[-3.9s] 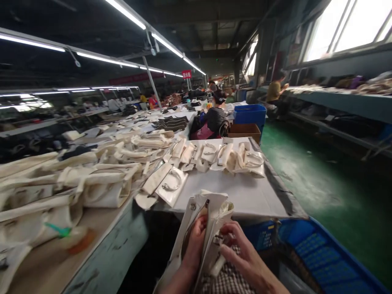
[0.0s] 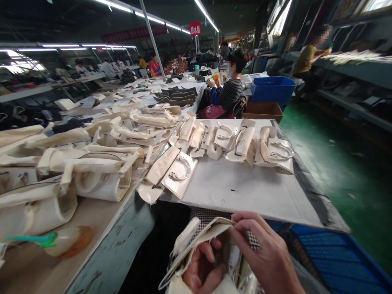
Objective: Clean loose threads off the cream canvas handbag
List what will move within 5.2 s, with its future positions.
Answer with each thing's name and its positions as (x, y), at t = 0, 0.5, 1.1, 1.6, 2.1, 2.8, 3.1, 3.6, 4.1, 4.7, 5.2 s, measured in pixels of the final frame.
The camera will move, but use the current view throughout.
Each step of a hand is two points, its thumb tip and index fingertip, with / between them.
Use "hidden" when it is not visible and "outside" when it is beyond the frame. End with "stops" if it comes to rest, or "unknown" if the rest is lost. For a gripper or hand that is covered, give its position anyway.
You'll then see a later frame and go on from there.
cream canvas handbag: (211, 260) (208, 262) (202, 288) (203, 285) outside (193, 283) (192, 278) (193, 281) (192, 289) (193, 291) outside
left hand: (213, 277)/(206, 268) (201, 283)/(208, 263) outside (174, 286)/(172, 285) (175, 282)/(172, 279) (172, 274)/(173, 264) (170, 270)/(174, 261) (170, 272)/(175, 264) (187, 257)/(179, 264) (176, 270)/(167, 279) (165, 269)/outside
right hand: (237, 231)/(237, 237) (233, 227)/(235, 237) (230, 238)/(235, 240) (228, 237)/(231, 241) (214, 242)/(218, 243) (213, 231)/(217, 238) (214, 229)/(218, 237) (215, 230)/(217, 237) (211, 236)/(215, 241) (216, 247)/(218, 250) (185, 207)/(194, 194)

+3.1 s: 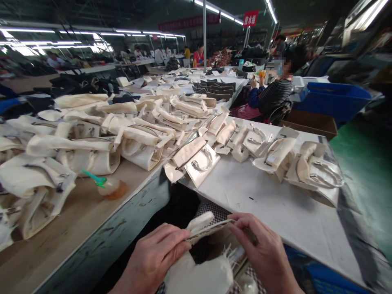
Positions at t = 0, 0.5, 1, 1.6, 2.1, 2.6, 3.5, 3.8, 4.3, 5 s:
cream canvas handbag: (207, 261) (206, 263) (204, 270) (203, 272) (238, 291) (201, 286) (197, 251) (198, 252) (201, 255) (206, 251)
left hand: (188, 244)/(192, 238) (188, 246)/(192, 241) (203, 240)/(194, 243) (190, 247)/(180, 250) (195, 242)/(172, 282) (176, 261)/(176, 238) (187, 211)/(198, 202) (186, 211)/(202, 199) (199, 218)/(207, 212) (203, 211)/(203, 217)
right hand: (235, 227)/(237, 236) (236, 228)/(237, 235) (230, 231)/(233, 238) (233, 244)/(235, 248) (220, 195)/(230, 185) (185, 223)/(189, 219) unknown

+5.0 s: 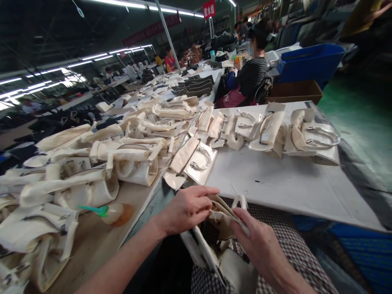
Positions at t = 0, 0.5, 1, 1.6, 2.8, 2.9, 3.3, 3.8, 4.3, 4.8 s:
cream canvas handbag: (220, 247) (221, 247) (219, 244) (219, 242) (222, 243) (222, 242) (224, 242) (223, 245) (223, 248) (228, 256)
left hand: (208, 209)/(209, 216) (206, 207)/(210, 210) (209, 208)/(209, 212) (206, 207)/(210, 207) (221, 204)/(220, 209) (222, 204)/(221, 208) (224, 203)/(222, 205) (224, 203)/(222, 205) (222, 205)/(221, 206) (226, 208)/(223, 208)
right hand: (237, 223)/(230, 214) (236, 222)/(232, 212) (232, 221)/(231, 224) (231, 215)/(232, 222) (235, 215)/(235, 220) (235, 215)/(236, 220) (236, 213)/(238, 219) (235, 215)/(238, 224) (236, 219)/(229, 218) (241, 229)/(231, 226)

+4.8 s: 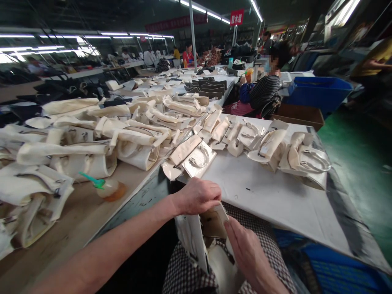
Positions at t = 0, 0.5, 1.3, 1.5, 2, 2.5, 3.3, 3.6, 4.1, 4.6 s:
cream canvas handbag: (211, 245) (206, 246) (203, 236) (205, 236) (207, 234) (204, 238) (196, 238) (204, 239) (200, 240) (197, 240)
left hand: (218, 203)/(216, 203) (213, 206)/(213, 208) (201, 198)/(205, 202) (205, 198)/(206, 204) (205, 196)/(205, 204) (202, 199)/(207, 199) (182, 204)/(187, 206) (190, 213)/(195, 211) (179, 213)/(182, 210) (180, 206)/(185, 208)
right hand: (228, 225)/(218, 221) (213, 210)/(208, 201) (216, 209)/(206, 204) (217, 209)/(207, 202) (219, 209)/(208, 201) (217, 213)/(205, 203) (202, 199)/(192, 197) (213, 208)/(202, 208) (208, 206)/(198, 206) (210, 211)/(201, 205)

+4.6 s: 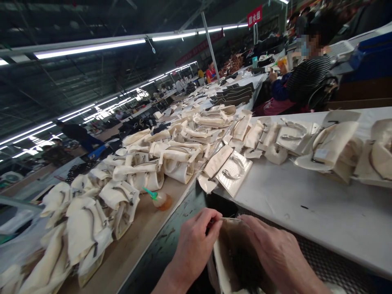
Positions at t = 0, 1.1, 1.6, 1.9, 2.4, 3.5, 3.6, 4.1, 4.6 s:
cream canvas handbag: (239, 261) (244, 259) (243, 262) (242, 263) (247, 258) (246, 267) (246, 268) (244, 258) (232, 262)
left hand: (217, 221)/(222, 224) (222, 226)/(226, 233) (221, 225)/(225, 232) (221, 225)/(229, 227) (225, 224)/(228, 230) (222, 233)/(230, 232) (222, 236)/(229, 233) (217, 228)/(218, 216) (212, 223)/(211, 228)
right hand: (251, 230)/(239, 222) (240, 223)/(239, 225) (242, 224)/(240, 231) (240, 225)/(237, 233) (243, 220)/(240, 213) (240, 227)/(234, 229) (240, 230)/(233, 232) (236, 219)/(231, 221) (240, 226)/(235, 223)

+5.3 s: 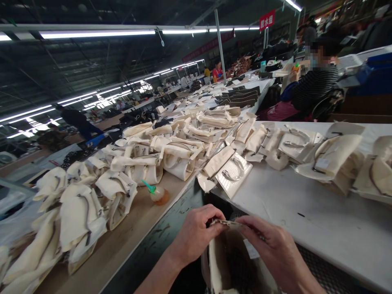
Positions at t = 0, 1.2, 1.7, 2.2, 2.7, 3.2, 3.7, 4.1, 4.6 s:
cream canvas handbag: (238, 263) (245, 254) (245, 254) (242, 269) (242, 278) (239, 278) (238, 272) (244, 271) (247, 281)
left hand: (225, 226)/(226, 228) (224, 219)/(227, 217) (221, 219)/(227, 216) (233, 245)/(236, 240) (230, 246)/(236, 249) (232, 244)/(229, 247) (232, 236)/(233, 241) (228, 232)/(234, 236) (232, 249)/(236, 255)
right hand: (242, 228)/(236, 226) (240, 220)/(237, 221) (240, 216)/(237, 219) (252, 243)/(241, 243) (235, 249)/(239, 247) (238, 241)/(232, 245) (241, 239)/(235, 242) (242, 235)/(237, 236) (244, 251)/(240, 256)

